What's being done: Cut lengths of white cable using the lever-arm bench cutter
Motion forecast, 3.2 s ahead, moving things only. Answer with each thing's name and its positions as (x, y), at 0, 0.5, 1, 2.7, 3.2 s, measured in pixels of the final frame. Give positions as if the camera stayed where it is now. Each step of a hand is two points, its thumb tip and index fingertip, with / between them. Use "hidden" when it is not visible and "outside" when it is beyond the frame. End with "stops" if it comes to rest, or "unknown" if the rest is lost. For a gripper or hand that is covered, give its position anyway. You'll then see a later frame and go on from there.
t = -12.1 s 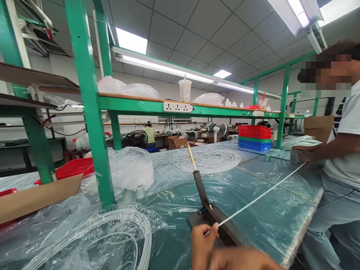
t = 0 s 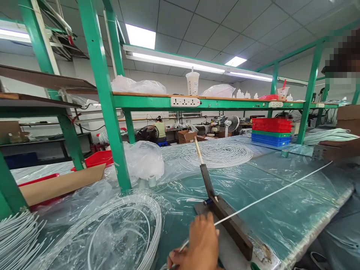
bench cutter lever arm: (203, 167) (203, 167) (202, 166) (229, 181) (200, 167)
white cable: (222, 221) (220, 217) (222, 216) (207, 209) (206, 210)
left hand: (217, 228)/(215, 217) (221, 214)/(223, 227) (217, 216)/(216, 227) (207, 214)/(211, 222) (204, 215)/(208, 224)

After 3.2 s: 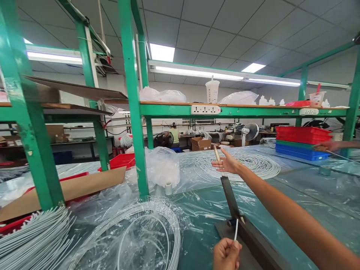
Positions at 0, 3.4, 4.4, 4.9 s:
bench cutter lever arm: (224, 178) (231, 177) (281, 212) (290, 226)
white cable: (236, 231) hidden (261, 243) (260, 245)
right hand: (222, 147)/(217, 156) (241, 208)/(237, 214) (311, 211)/(292, 205) unknown

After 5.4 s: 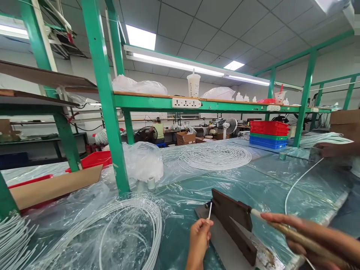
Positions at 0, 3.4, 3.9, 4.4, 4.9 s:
bench cutter lever arm: (251, 211) (204, 167) stops
white cable: (210, 212) (221, 204) (224, 221) (228, 219) (231, 218)
right hand: (283, 202)/(263, 210) (223, 201)/(222, 204) unknown

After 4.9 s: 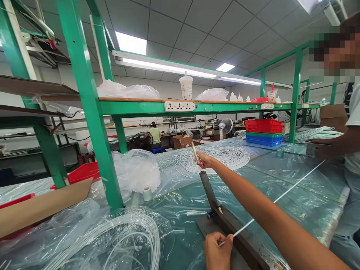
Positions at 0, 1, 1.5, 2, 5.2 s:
bench cutter lever arm: (202, 173) (262, 226) (264, 229) hidden (205, 174)
white cable: (238, 232) (237, 234) (237, 235) (208, 217) (246, 200)
left hand: (229, 233)/(227, 249) (231, 234)/(229, 249) (232, 235)/(230, 250) (212, 223)/(217, 231) unknown
right hand: (196, 150)/(194, 161) (307, 269)/(276, 237) outside/(283, 245) unknown

